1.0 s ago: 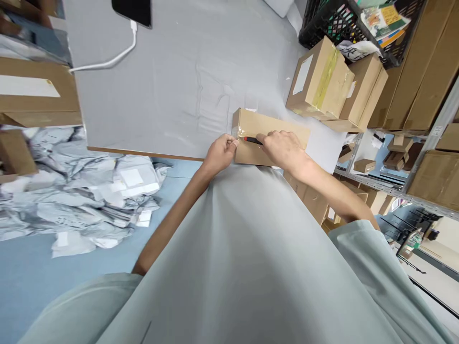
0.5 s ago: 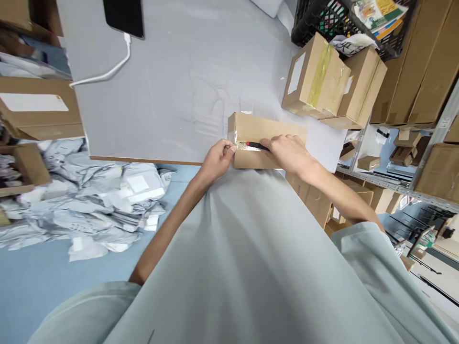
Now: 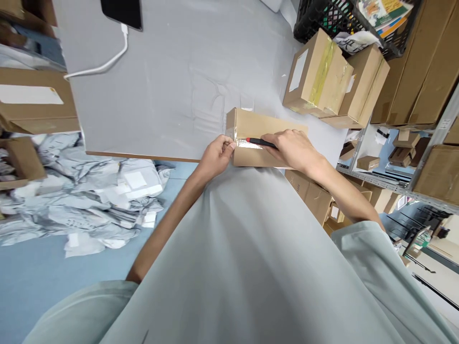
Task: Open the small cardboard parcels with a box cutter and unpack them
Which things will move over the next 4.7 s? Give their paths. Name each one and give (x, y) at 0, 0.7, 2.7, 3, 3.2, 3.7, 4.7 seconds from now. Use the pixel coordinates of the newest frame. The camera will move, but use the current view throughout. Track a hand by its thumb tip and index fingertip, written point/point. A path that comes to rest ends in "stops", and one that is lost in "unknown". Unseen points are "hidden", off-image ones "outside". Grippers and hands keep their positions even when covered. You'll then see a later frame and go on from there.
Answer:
small cardboard parcel: (263, 139) (262, 138) (232, 141) (233, 142) (231, 139) (292, 140) (280, 140)
red and black box cutter: (257, 141) (253, 141) (297, 152) (275, 150) (276, 148) (335, 140) (268, 150)
left hand: (235, 145)/(232, 148) (235, 144)/(232, 147) (185, 133)/(182, 135) (190, 135)/(180, 119) (184, 132)/(181, 120) (250, 143)/(247, 131) (258, 119)/(253, 109)
right hand: (267, 145)/(264, 145) (261, 145)/(261, 145) (294, 156)/(290, 157) (270, 146)/(270, 150) (272, 143)/(271, 148) (330, 143)/(322, 146) (268, 158)/(267, 142)

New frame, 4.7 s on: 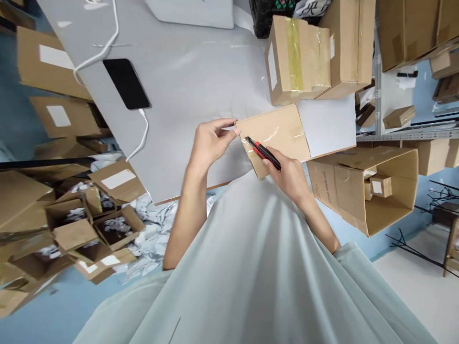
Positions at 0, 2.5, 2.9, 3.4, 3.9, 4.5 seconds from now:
red and black box cutter: (264, 153) hidden (264, 162) (252, 165) (260, 183) (311, 139)
left hand: (244, 129)/(239, 122) (246, 144)/(235, 129) (245, 144)/(235, 129) (243, 144)/(239, 130) (243, 147)/(242, 132) (238, 153)/(233, 145)

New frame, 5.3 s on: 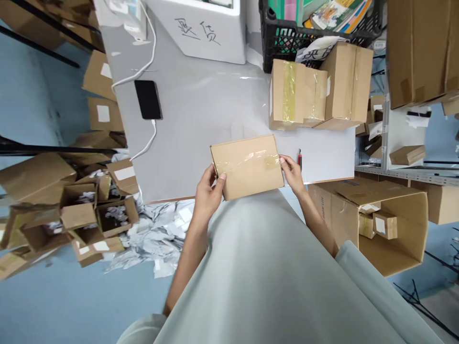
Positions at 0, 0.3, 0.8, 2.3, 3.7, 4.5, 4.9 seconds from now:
red and black box cutter: (300, 161) (300, 161) (299, 164) (283, 173) (280, 178) (287, 202) (283, 174)
left hand: (227, 173)/(223, 162) (217, 172)/(216, 160) (233, 173)/(220, 148) (271, 169)/(278, 158) (273, 168)/(276, 159) (275, 173)/(281, 161) (276, 173)/(279, 161)
right hand: (280, 157)/(274, 157) (278, 162)/(276, 158) (295, 174)/(299, 168) (280, 187)/(291, 170) (279, 189)/(287, 170) (285, 212)/(293, 194) (282, 184)/(289, 166)

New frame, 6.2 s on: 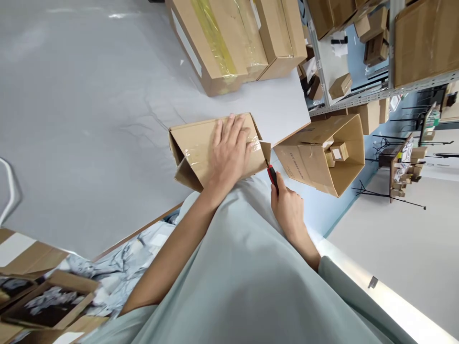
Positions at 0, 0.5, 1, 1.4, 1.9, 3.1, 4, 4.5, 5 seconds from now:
small cardboard parcel: (217, 150) (221, 152) (206, 160) (166, 167) (198, 142) (198, 151) (184, 138) (193, 140) (191, 140)
red and black box cutter: (273, 177) (270, 131) (266, 136) stops
left hand: (255, 142)/(254, 128) (252, 142)/(250, 133) (191, 165)/(145, 155) (101, 199)/(76, 194) (134, 153)/(147, 150) (178, 197)/(150, 184) (187, 190)/(184, 191) (195, 186)/(165, 180) (177, 167)/(128, 139)
right hand: (276, 187)/(278, 172) (269, 136)/(268, 138) (249, 130)/(246, 132) (215, 130)/(210, 129) (233, 126)/(234, 119) (220, 111)/(215, 92) (170, 72)/(188, 86) (181, 63)/(195, 79) (223, 139)/(225, 114)

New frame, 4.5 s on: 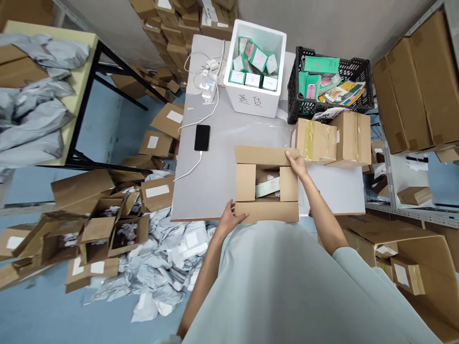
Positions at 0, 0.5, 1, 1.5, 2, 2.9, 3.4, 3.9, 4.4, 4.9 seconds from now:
small cardboard parcel: (267, 184) (266, 184) (265, 186) (265, 185) (265, 185) (276, 188) (275, 186) (264, 187) (227, 185) (173, 187)
green and pink product box: (268, 187) (268, 187) (268, 187) (274, 186) (269, 186) (329, 180) (310, 189) stops
left hand: (250, 213)/(238, 199) (250, 196)/(244, 173) (226, 191)/(210, 177) (270, 199)/(267, 180) (261, 198)/(261, 186) (282, 186)/(286, 161) (281, 189)/(285, 174) (241, 188)/(219, 173) (187, 203)/(192, 205) (146, 211)/(131, 201)
right hand: (286, 151)/(288, 157) (283, 192)/(293, 178) (311, 187)/(310, 185) (283, 189)/(278, 179) (283, 190)/(279, 176) (322, 202)/(335, 199) (304, 199)/(313, 200) (298, 190)/(297, 186) (258, 185)/(257, 181) (231, 186)/(235, 178)

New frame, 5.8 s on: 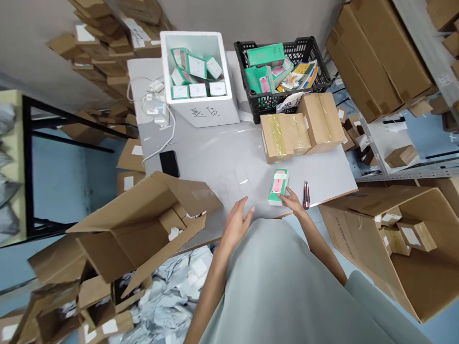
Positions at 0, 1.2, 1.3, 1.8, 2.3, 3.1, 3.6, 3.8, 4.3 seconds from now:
green and pink product box: (278, 186) (244, 202) (244, 205) (246, 203) (250, 204) (255, 200) (259, 203) stops
left hand: (252, 208)/(250, 198) (239, 223)/(241, 207) (238, 226)/(244, 210) (251, 223)/(239, 209) (245, 228)/(245, 208) (255, 226)/(247, 209) (246, 222)/(246, 207) (249, 223)/(244, 204) (243, 212)/(238, 189)
right hand: (277, 194)/(285, 186) (250, 215)/(255, 191) (250, 218)/(253, 194) (245, 217)/(257, 187) (251, 214)/(258, 186) (255, 202)/(262, 179) (264, 196)/(272, 177) (263, 195)/(267, 177) (266, 203)/(265, 197)

